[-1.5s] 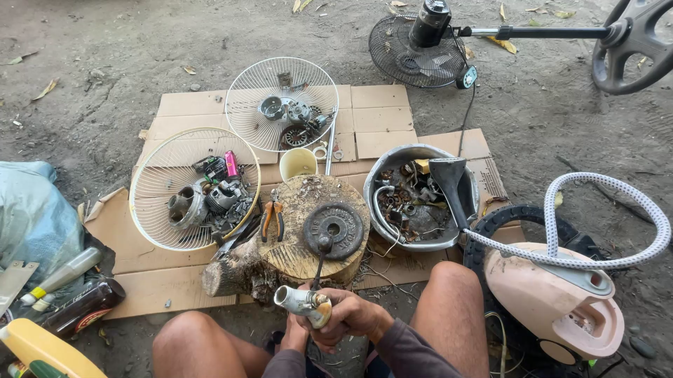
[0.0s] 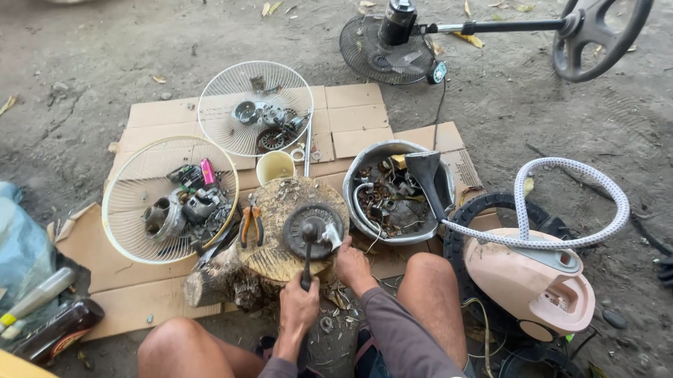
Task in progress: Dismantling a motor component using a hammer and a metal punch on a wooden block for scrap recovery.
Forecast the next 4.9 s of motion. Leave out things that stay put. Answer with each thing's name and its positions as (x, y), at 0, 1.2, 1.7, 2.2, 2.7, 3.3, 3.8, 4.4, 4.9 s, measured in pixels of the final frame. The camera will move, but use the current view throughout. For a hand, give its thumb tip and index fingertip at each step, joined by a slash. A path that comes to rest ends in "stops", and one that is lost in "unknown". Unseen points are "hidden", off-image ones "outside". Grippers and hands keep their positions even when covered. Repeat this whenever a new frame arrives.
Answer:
ball-peen hammer with black handle: (307, 267) (314, 271) (240, 304) (305, 265) (302, 265) (229, 254) (306, 268) (310, 255) (309, 250)
silver and brass metal pipe fitting: (333, 237) (332, 234) (337, 238) (335, 230) (342, 226) (344, 228) (347, 224) (341, 232) (341, 229)
left hand: (314, 280)/(314, 278) (316, 285)/(313, 279) (266, 292)/(204, 300) (312, 283)/(312, 284) (315, 284)/(306, 288) (305, 262)/(290, 253) (310, 296)/(305, 291) (312, 278)/(310, 283) (297, 286)/(296, 253)
right hand: (341, 247)/(345, 258) (343, 242)/(345, 255) (346, 255)/(355, 239) (344, 250)/(352, 237) (345, 244)/(354, 248) (350, 246)/(357, 246) (357, 241)/(363, 243) (343, 247)/(354, 253) (341, 244)/(350, 250)

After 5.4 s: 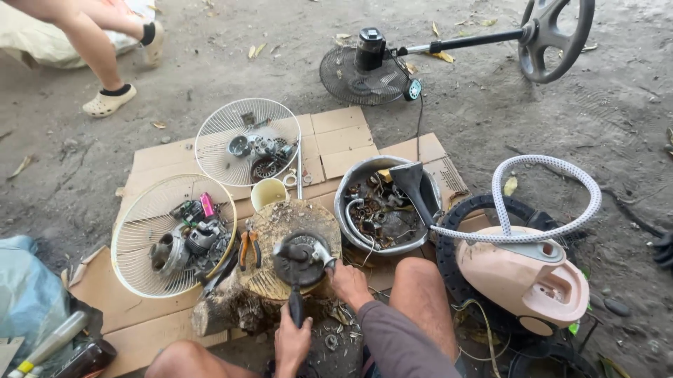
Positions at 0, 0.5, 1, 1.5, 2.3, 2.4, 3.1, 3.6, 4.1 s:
ball-peen hammer with black handle: (296, 296) (281, 307) (292, 296) (287, 285) (303, 299) (298, 293) (302, 306) (298, 310) (295, 311)
left hand: (306, 322)/(291, 304) (287, 337)/(268, 321) (301, 317)/(302, 308) (306, 309)/(299, 299) (311, 319)/(307, 311) (308, 310)/(303, 308) (310, 322)/(296, 316) (303, 327)/(304, 334) (300, 325)/(302, 336)
right hand: (330, 269)/(339, 271) (339, 265)/(341, 271) (335, 271)/(339, 276) (331, 275)/(338, 275) (340, 266)/(348, 269) (337, 269)/(347, 271) (337, 282)/(345, 282) (337, 267)/(339, 281) (333, 269)/(340, 275)

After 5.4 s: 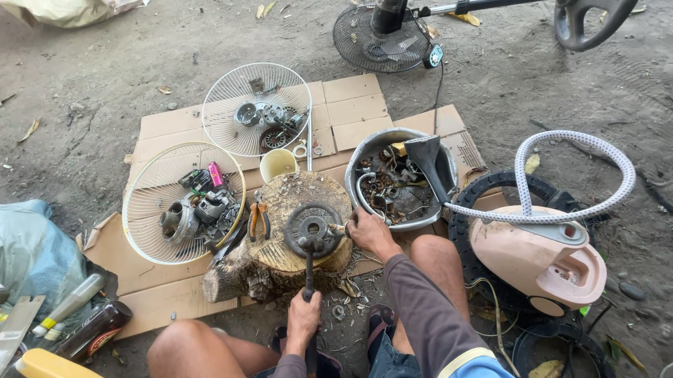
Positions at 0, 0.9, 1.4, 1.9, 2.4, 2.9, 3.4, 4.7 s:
ball-peen hammer with black handle: (309, 280) (312, 278) (314, 277) (313, 269) (322, 269) (168, 313) (317, 264) (313, 271)
left hand: (316, 295)/(317, 302) (317, 293)/(319, 302) (320, 294)/(320, 302) (321, 283)/(322, 287) (327, 287)/(327, 291) (267, 272)/(248, 265) (324, 279)/(323, 275) (322, 293)/(319, 292)
right hand: (353, 223)/(354, 221) (351, 238)/(356, 237) (349, 232)/(350, 241) (341, 248)/(347, 253) (345, 249)/(352, 255) (350, 248)/(356, 254) (352, 245)/(357, 243) (357, 245)/(361, 246)

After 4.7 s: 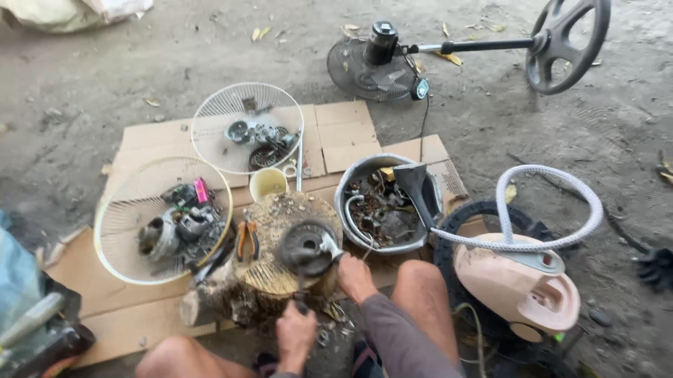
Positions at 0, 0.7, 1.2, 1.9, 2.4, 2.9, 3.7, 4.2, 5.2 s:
ball-peen hammer with black handle: (300, 289) (299, 291) (298, 294) (288, 293) (289, 292) (291, 293) (291, 293) (287, 294) (128, 360)
silver and brass metal pipe fitting: (331, 248) (313, 243) (337, 231) (332, 246) (329, 244) (315, 251) (321, 241) (317, 249) (312, 247)
left hand: (308, 313)/(304, 311) (304, 314)/(303, 317) (302, 313)/(303, 319) (294, 309)/(297, 317) (297, 309)/(298, 316) (297, 309)/(298, 316) (297, 309)/(298, 319) (295, 307)/(294, 311) (134, 345)/(128, 324)
right hand: (344, 265)/(348, 265) (326, 261)/(331, 259) (334, 246)/(336, 250) (333, 262)/(334, 267) (336, 254)/(331, 266) (327, 257)/(323, 267) (325, 253)/(327, 262) (322, 263)/(329, 269) (323, 264)/(328, 266)

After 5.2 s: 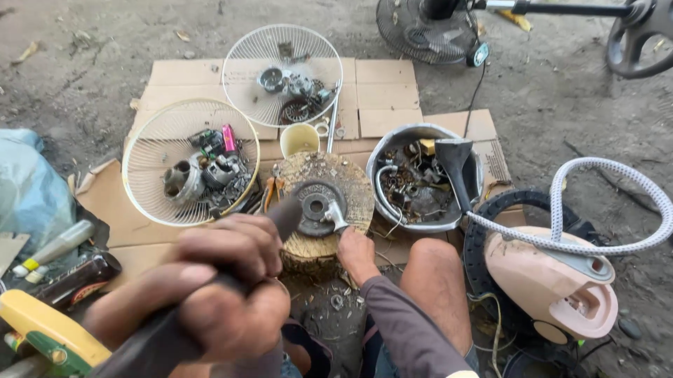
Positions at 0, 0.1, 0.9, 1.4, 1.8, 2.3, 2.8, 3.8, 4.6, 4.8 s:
ball-peen hammer with black handle: (184, 325) (196, 321) (308, 257) (309, 254) (308, 256) (308, 256) (307, 257) (314, 242) (313, 250) (320, 250)
silver and brass metal pipe fitting: (336, 217) (336, 213) (341, 217) (330, 224) (334, 223) (333, 223) (346, 219) (353, 212) (355, 229) (355, 227)
left hand: (194, 311)/(182, 285) (248, 264)/(231, 261) (313, 274)/(311, 270) (313, 274)/(310, 267) (312, 274)/(310, 267) (311, 274)/(313, 275) (310, 273)/(312, 276) (324, 252)/(325, 260) (324, 268)/(321, 267) (330, 269)/(326, 270)
right hand: (346, 236)/(350, 238) (345, 231)/(349, 233) (342, 237)/(334, 235) (344, 244)/(332, 249) (346, 228)/(339, 240) (344, 224)/(335, 241) (351, 226)/(361, 231) (356, 215)/(364, 217) (368, 230)/(377, 234) (366, 233)/(367, 230)

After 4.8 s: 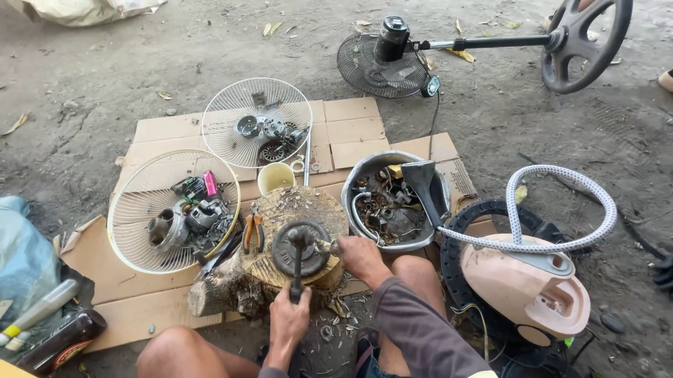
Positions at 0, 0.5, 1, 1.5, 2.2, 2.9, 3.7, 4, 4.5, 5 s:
ball-peen hammer with black handle: (297, 273) (304, 257) (283, 254) (297, 278) (296, 274) (297, 268) (306, 274) (308, 267) (306, 267) (301, 275)
left hand: (307, 290)/(305, 292) (309, 270)/(307, 273) (297, 269)/(298, 274) (301, 298)/(297, 293) (303, 287)/(303, 287) (303, 281)/(302, 283) (309, 292)/(303, 270) (315, 283)/(311, 272) (314, 285)/(314, 285) (305, 293)/(305, 287)
right hand: (340, 252)/(341, 249) (338, 241)/(343, 241) (341, 243)/(338, 230) (343, 251)/(340, 246) (337, 255)/(346, 252) (336, 253)/(345, 249) (345, 257)/(347, 252) (346, 255)/(345, 249) (342, 253)/(346, 247) (341, 255)/(342, 252)

